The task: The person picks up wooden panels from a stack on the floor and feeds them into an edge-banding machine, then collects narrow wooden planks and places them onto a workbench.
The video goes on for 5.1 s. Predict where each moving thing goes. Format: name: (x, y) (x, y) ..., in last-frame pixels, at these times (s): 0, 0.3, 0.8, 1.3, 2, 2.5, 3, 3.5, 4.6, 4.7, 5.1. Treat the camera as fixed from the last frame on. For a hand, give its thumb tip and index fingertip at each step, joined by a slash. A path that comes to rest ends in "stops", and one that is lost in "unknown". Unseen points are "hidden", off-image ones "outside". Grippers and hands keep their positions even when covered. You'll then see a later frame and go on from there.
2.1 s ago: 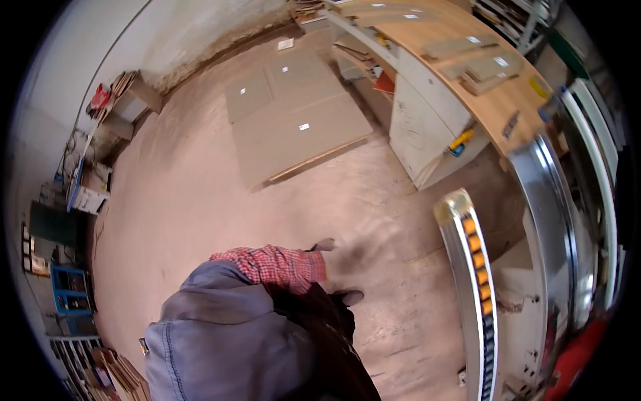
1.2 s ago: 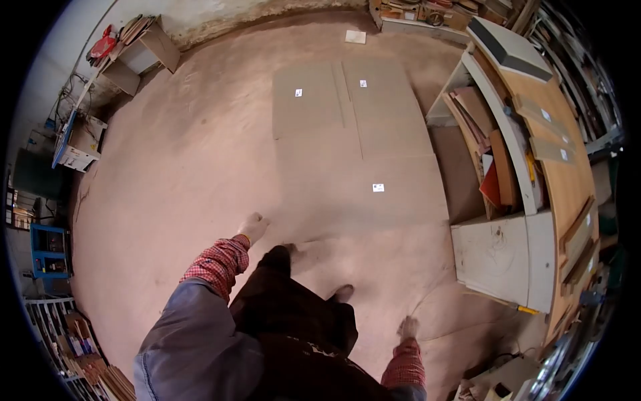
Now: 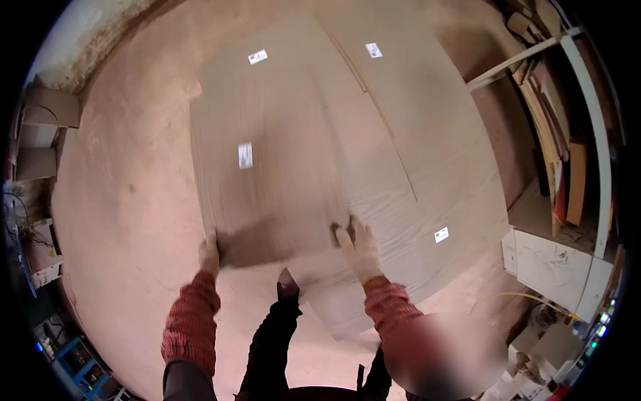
large wood-grain panel with label: (268, 168) (300, 254) (527, 362) hidden hidden hidden outside outside hidden hidden hidden
left hand: (214, 229)/(220, 235) (229, 328)/(240, 324) outside unknown
right hand: (340, 227)/(354, 216) (377, 274)/(378, 275) outside unknown

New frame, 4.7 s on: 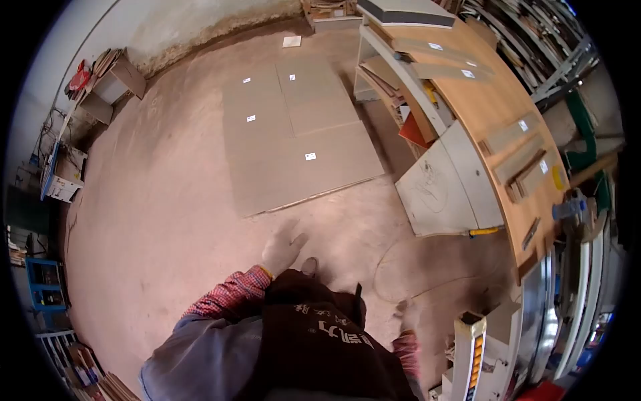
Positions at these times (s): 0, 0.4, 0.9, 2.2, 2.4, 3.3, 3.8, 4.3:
large wood-grain panel with label: (316, 92) (316, 92) (316, 92) (311, 88) (308, 85) (345, 82) (407, 84) (488, 344)
left hand: (307, 237)/(299, 222) (288, 181)/(278, 181) (278, 111)/(270, 115) (286, 115)/(281, 123) (279, 113)/(275, 120) unknown
right hand: (407, 299)/(403, 301) (399, 232)/(397, 235) (367, 134)/(368, 137) (333, 114)/(344, 117) (330, 111)/(339, 115) unknown

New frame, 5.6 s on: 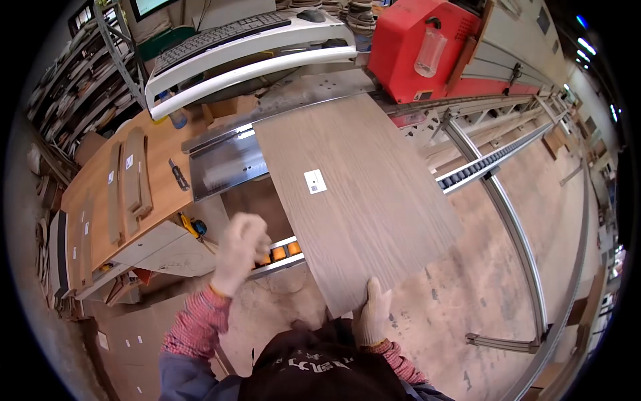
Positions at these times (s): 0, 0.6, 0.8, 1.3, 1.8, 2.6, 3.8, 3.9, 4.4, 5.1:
large wood-grain panel with label: (353, 195) (406, 121) (427, 115) (463, 129) (455, 179) hidden hidden hidden hidden hidden
small square wood-grain panel with label: (167, 386) (167, 386) (167, 386) (167, 386) (167, 386) (167, 386) (176, 389) (181, 394) outside (233, 384)
left hand: (261, 215)/(262, 219) (341, 160)/(340, 166) (366, 153)/(362, 160) (417, 137)/(413, 148) (313, 313)/(294, 301) outside outside outside outside (155, 372)/(158, 367)
right hand: (366, 286)/(373, 275) (427, 251)/(426, 249) (449, 235)/(438, 235) (485, 204)/(478, 201) (430, 229)/(431, 225) (274, 325)/(278, 325) (180, 376)/(180, 368) (189, 384)/(189, 376) (190, 393)/(198, 391) outside

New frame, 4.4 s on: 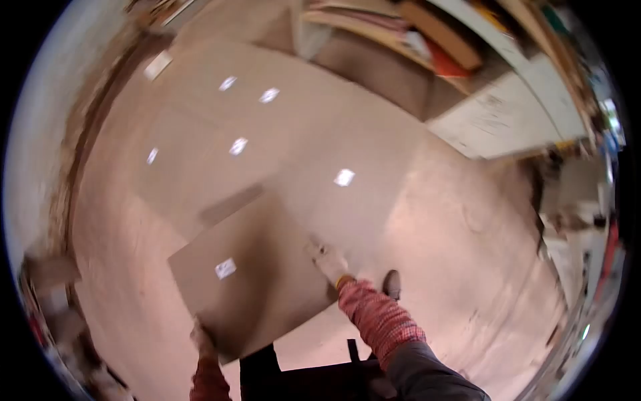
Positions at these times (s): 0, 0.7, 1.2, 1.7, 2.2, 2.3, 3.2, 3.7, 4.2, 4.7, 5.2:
small square wood-grain panel with label: (250, 273) (595, 302) (606, 277) (612, 253) (604, 232) (604, 231) (611, 244) (610, 256) (601, 269) hidden hidden
right hand: (309, 251)/(318, 255) (558, 353)/(555, 344) (577, 318)/(575, 309) (597, 291)/(594, 283) (600, 273)/(597, 277) (606, 271)/(605, 274) (607, 266)/(608, 265) (604, 276)/(604, 276) (592, 287)/(590, 283) (546, 252)/(542, 256) (516, 167)/(514, 168)

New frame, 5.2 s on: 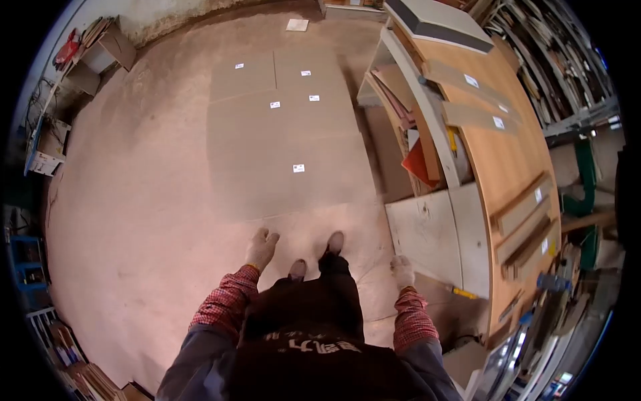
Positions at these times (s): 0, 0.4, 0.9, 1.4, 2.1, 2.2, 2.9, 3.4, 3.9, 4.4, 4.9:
small square wood-grain panel with label: (320, 109) (320, 109) (321, 111) (327, 118) (351, 239) (381, 267) outside outside outside outside outside
left hand: (277, 234)/(268, 232) (285, 168)/(277, 171) (298, 130)/(288, 134) (283, 129)/(281, 144) (249, 198)/(257, 202) (280, 195)/(292, 196) outside/(464, 392) outside/(456, 390) (472, 397)/(467, 392) outside/(464, 399) outside
right hand: (393, 259)/(393, 262) (362, 171)/(366, 172) (352, 122)/(360, 124) (361, 137)/(362, 141) (348, 321)/(349, 321) (340, 368)/(342, 364) outside outside outside outside outside

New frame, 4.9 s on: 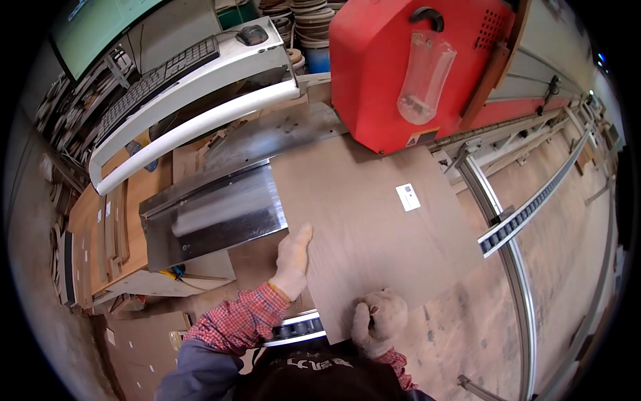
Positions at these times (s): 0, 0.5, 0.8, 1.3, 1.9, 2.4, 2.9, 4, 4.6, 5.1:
small square wood-grain panel with label: (376, 229) (447, 216) (475, 191) hidden hidden hidden hidden hidden hidden hidden
small wood-grain panel with label: (138, 383) (138, 383) (138, 383) (138, 383) (138, 383) (138, 383) (138, 383) (147, 396) outside outside
left hand: (307, 225)/(315, 225) (392, 193)/(377, 203) (413, 252)/(398, 243) outside outside outside outside outside outside outside
right hand: (362, 304)/(362, 305) (456, 258)/(453, 266) (491, 228)/(500, 217) (330, 349)/(336, 339) (217, 376)/(222, 374) outside outside outside outside outside

